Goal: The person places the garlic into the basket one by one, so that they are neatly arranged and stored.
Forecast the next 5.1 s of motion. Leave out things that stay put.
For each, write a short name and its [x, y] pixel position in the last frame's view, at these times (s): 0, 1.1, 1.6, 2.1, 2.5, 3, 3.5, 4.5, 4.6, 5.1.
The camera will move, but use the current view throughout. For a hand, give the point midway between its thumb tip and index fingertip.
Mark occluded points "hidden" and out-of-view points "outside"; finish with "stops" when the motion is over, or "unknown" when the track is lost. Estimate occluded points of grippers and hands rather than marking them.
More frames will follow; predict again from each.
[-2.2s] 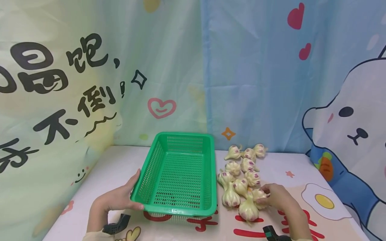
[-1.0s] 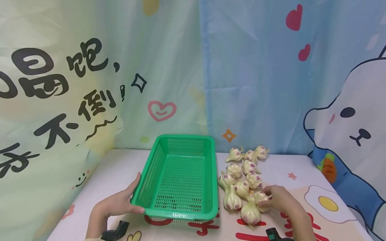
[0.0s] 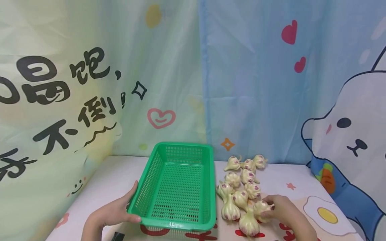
white garlic bulb with purple streaks: [261, 210] [260, 208] [259, 200] [254, 189] [249, 180] [241, 180] [234, 181] [218, 186] [217, 184] [208, 177]
right hand: [262, 206] [260, 204] [261, 198] [257, 187] [253, 181] [246, 180] [238, 183] [223, 185] [223, 184] [213, 176]

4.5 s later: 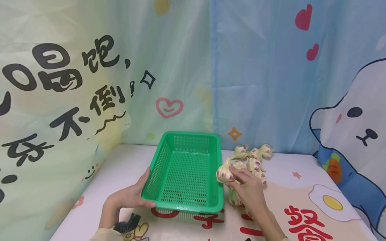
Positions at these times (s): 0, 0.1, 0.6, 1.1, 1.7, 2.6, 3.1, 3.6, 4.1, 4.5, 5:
white garlic bulb with purple streaks: [225, 173] [224, 172] [215, 165] [208, 157] [196, 152] [179, 154] [176, 154] stops
right hand: [231, 173] [230, 171] [221, 165] [213, 156] [202, 150] [186, 151] [182, 152] stops

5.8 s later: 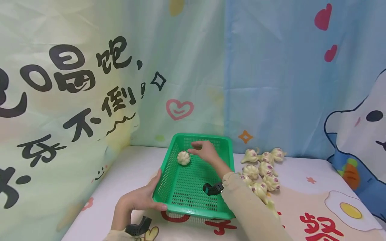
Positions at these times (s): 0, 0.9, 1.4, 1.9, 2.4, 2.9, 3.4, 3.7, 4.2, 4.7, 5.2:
white garlic bulb with purple streaks: [268, 215] [268, 215] [268, 215] [268, 215] [268, 215] [268, 215] [268, 215] [267, 214] [268, 213] [268, 213] [270, 206]
right hand: [195, 146] [237, 158] [257, 174] [276, 188] [276, 204] [273, 210] [271, 212] [270, 212] [272, 210] [272, 211] [277, 203]

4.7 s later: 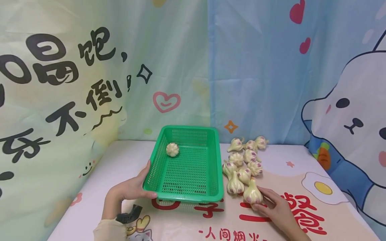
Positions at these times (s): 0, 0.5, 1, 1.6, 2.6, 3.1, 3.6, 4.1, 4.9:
white garlic bulb with purple streaks: [253, 194] [254, 188] [247, 178] [238, 167] [214, 151] [207, 146] [203, 144] [197, 145] [191, 146]
right hand: [256, 193] [260, 185] [254, 176] [244, 167] [220, 150] [214, 145] [209, 142] [203, 143] [197, 143]

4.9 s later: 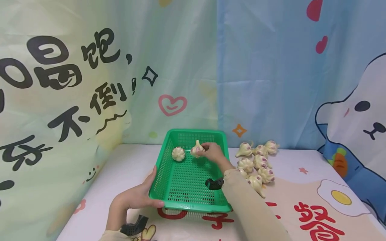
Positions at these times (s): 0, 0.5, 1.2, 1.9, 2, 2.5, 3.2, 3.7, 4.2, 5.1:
right hand: [203, 148] [202, 146] [200, 149] [198, 150] [199, 150] [199, 150] [200, 146] [201, 140] [233, 145] [253, 187]

